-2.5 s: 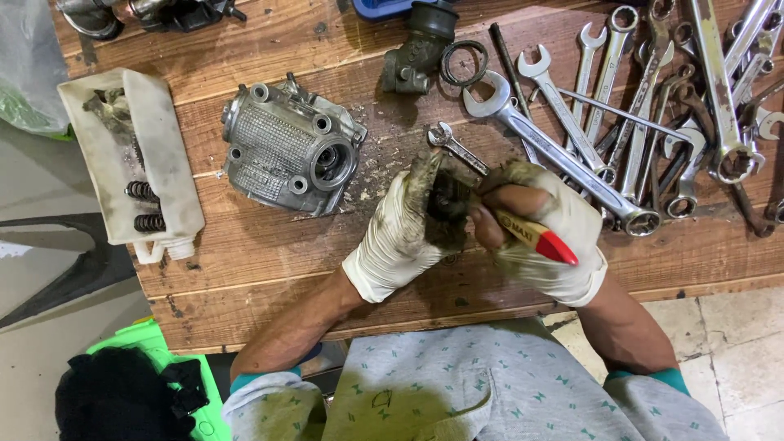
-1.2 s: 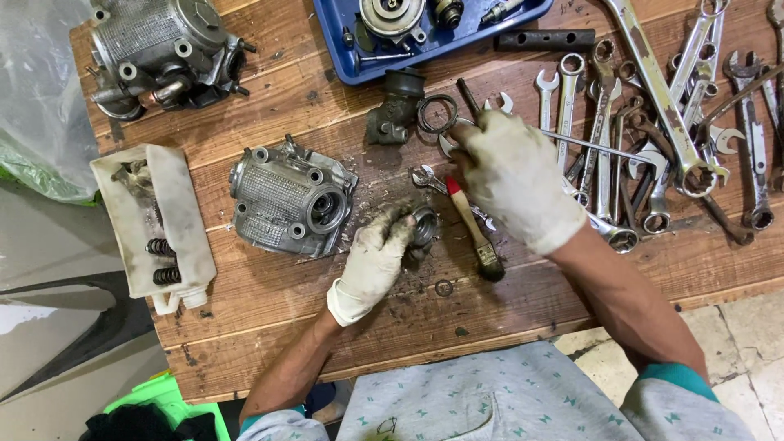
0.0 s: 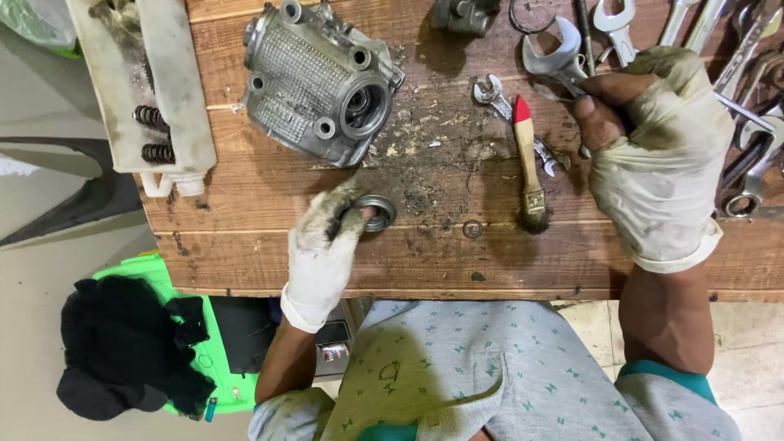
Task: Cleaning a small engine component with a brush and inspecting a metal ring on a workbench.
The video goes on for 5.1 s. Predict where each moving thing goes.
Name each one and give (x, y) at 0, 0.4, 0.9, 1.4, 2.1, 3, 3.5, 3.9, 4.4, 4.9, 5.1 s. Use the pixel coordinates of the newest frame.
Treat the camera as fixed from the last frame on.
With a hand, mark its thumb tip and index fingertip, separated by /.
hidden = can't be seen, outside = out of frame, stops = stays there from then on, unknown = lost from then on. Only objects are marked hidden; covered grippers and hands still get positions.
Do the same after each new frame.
thin dark metal ring: (557, 88) (519, 142) (482, 169) (479, 175) (490, 188) (481, 162) (489, 166) (484, 162) (488, 171) (496, 160) (497, 160)
left hand: (363, 213)/(357, 185) (353, 221)/(365, 195) (400, 206)/(396, 185) (467, 181)/(463, 161) (468, 188)/(463, 175) (457, 174)/(456, 158) (475, 196)/(474, 177) (462, 177)/(463, 172) (454, 170)/(451, 166) (473, 181)/(463, 168) (467, 181)/(463, 173)
right hand: (592, 92)/(595, 80) (546, 118)/(550, 109) (505, 151)/(507, 136) (496, 176)/(501, 162) (499, 170)/(502, 162) (490, 176)/(488, 173) (489, 170)/(494, 169) (496, 154)/(497, 150) (505, 147)/(508, 137) (521, 142)/(526, 132) (523, 141)/(526, 131)

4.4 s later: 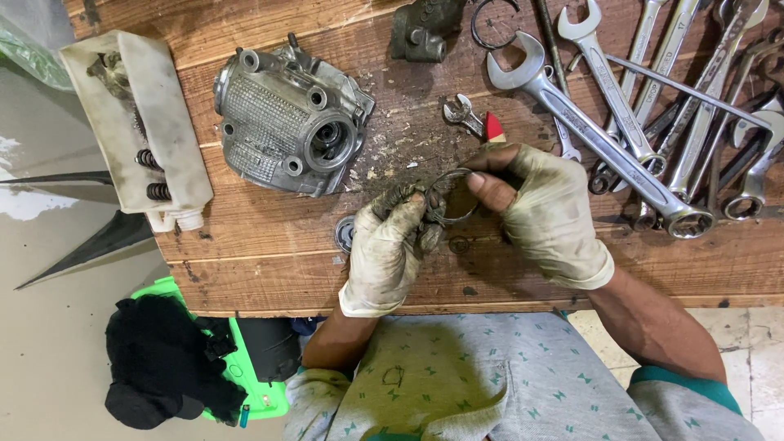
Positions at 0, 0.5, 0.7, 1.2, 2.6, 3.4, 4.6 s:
thin dark metal ring: (456, 196) (462, 184) (463, 184) (476, 193) (484, 184) (486, 198) (466, 219)
left hand: (425, 195)/(423, 191) (446, 204)/(435, 192) (440, 205)/(436, 197) (438, 205)/(441, 197) (461, 210)/(453, 196) (457, 209)/(451, 201) (441, 212)/(442, 208)
right hand: (470, 171)/(474, 160) (485, 165)/(490, 154) (486, 164)/(490, 153) (454, 203)/(461, 182) (454, 194)/(460, 188) (462, 205)/(465, 193) (469, 193)/(469, 181)

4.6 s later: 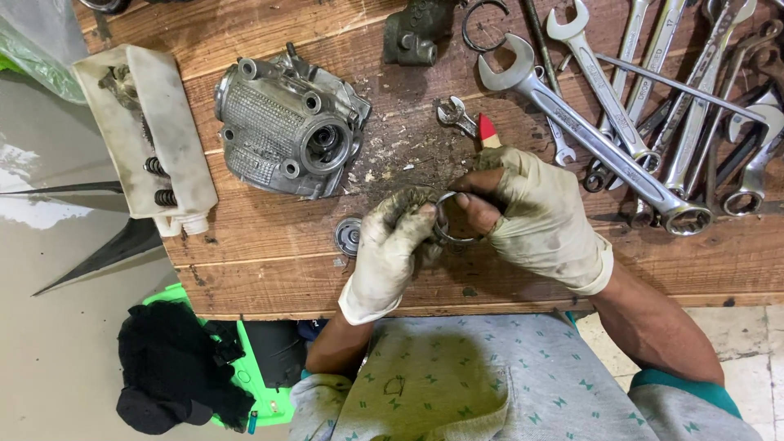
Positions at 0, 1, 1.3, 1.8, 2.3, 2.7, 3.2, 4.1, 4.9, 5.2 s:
thin dark metal ring: (461, 218) (454, 201) (453, 211) (451, 211) (449, 214) (440, 201) (437, 208) (418, 218) (438, 203) (434, 212)
left hand: (437, 211)/(438, 209) (439, 219)/(441, 198) (437, 227)/(442, 207) (439, 222)/(447, 208) (435, 221)/(442, 207) (422, 217)/(426, 202) (428, 214)/(430, 198) (402, 201)/(397, 192) (425, 222)/(416, 207) (422, 217)/(414, 200)
right hand: (463, 193)/(462, 181) (459, 208)/(453, 187) (472, 206)/(456, 195) (464, 212)/(455, 201) (470, 208)/(452, 201) (459, 195)/(450, 190) (459, 217)/(451, 203) (459, 200)/(457, 189) (463, 191)/(469, 188) (455, 222)/(463, 208)

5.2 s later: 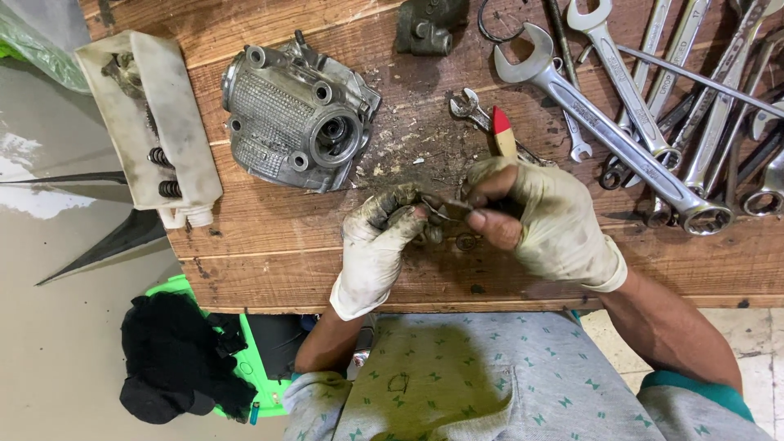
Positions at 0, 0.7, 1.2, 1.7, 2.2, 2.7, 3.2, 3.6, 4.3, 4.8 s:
thin dark metal ring: (446, 207) (426, 202) (436, 208) (454, 207) (462, 210) (467, 203) (430, 206) (437, 193) (456, 205) (451, 223)
left hand: (432, 213)/(424, 195) (400, 203)/(392, 184) (410, 197)/(402, 182) (427, 194)/(420, 181) (445, 197)/(433, 183) (453, 199)/(445, 191) (439, 208)/(444, 195) (432, 199)/(428, 192) (451, 207)/(445, 201) (457, 218)/(457, 211)
right hand: (468, 218)/(476, 203) (465, 218)/(451, 211) (467, 199)/(446, 175) (451, 187)/(458, 179) (461, 183)/(462, 174) (481, 172)/(484, 161) (500, 167)/(493, 169) (460, 191)/(465, 170) (480, 168)/(488, 167) (480, 183)/(484, 170)

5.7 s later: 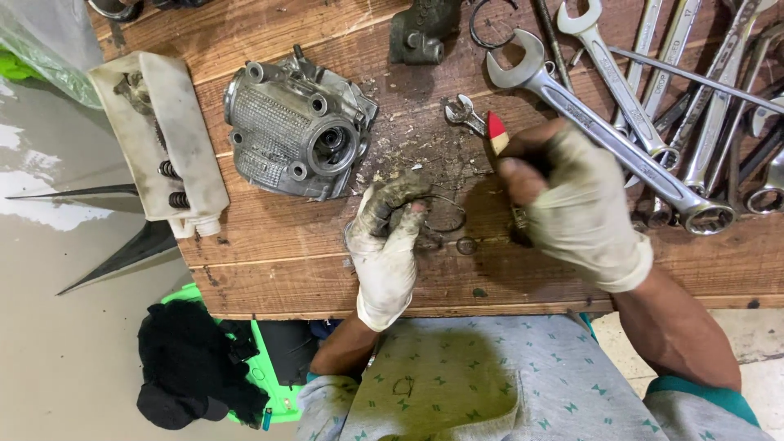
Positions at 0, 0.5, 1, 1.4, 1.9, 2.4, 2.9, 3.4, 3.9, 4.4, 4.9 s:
thin dark metal ring: (439, 213) (432, 199) (445, 213) (451, 204) (456, 206) (445, 204) (449, 204) (450, 207) (396, 220) (421, 217) (433, 212)
left hand: (417, 204)/(416, 187) (418, 208)/(406, 187) (430, 207)/(427, 193) (442, 210)/(437, 193) (449, 211)/(444, 196) (435, 207)/(430, 197) (444, 201)/(438, 193) (428, 206)/(424, 199) (366, 218)/(356, 204) (397, 213)/(388, 203) (421, 208)/(414, 194)
right hand: (507, 168)/(506, 147) (456, 206)/(459, 188) (460, 190)/(466, 177) (457, 199)/(459, 180) (469, 196)/(463, 184) (460, 197)/(453, 177) (460, 198)/(461, 183) (481, 186)/(476, 183) (517, 172)/(522, 167) (449, 208)/(453, 188) (451, 199)/(450, 186)

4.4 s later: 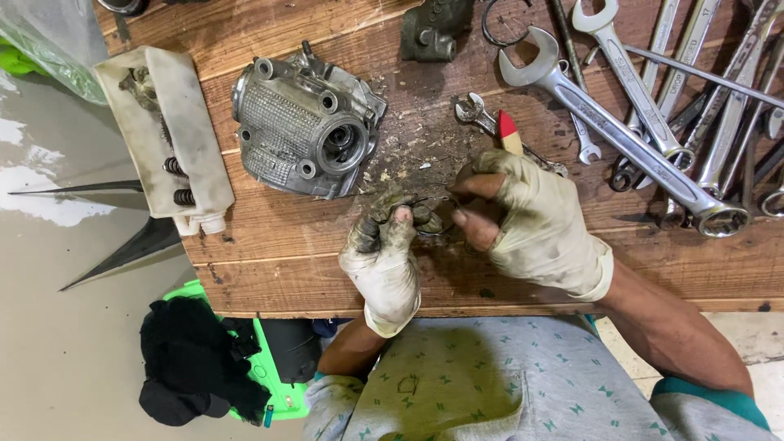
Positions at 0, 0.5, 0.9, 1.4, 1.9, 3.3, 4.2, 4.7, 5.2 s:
thin dark metal ring: (429, 216) (442, 211) (447, 211) (445, 202) (453, 209) (460, 207) (439, 206) (450, 212) (452, 207)
left hand: (405, 212)/(395, 201) (429, 207)/(422, 193) (432, 203)/(424, 188) (435, 208)/(428, 190) (443, 213)/(440, 200) (444, 205)/(441, 198) (427, 201)/(418, 192) (436, 213)/(433, 205) (441, 208)/(437, 201)
right hand: (458, 207)/(463, 187) (460, 198)/(460, 184) (459, 206)/(459, 189) (454, 202)/(457, 188) (461, 204)/(459, 195) (480, 190)/(485, 178) (458, 198)/(450, 187) (469, 197)/(465, 188) (461, 199)/(462, 191)

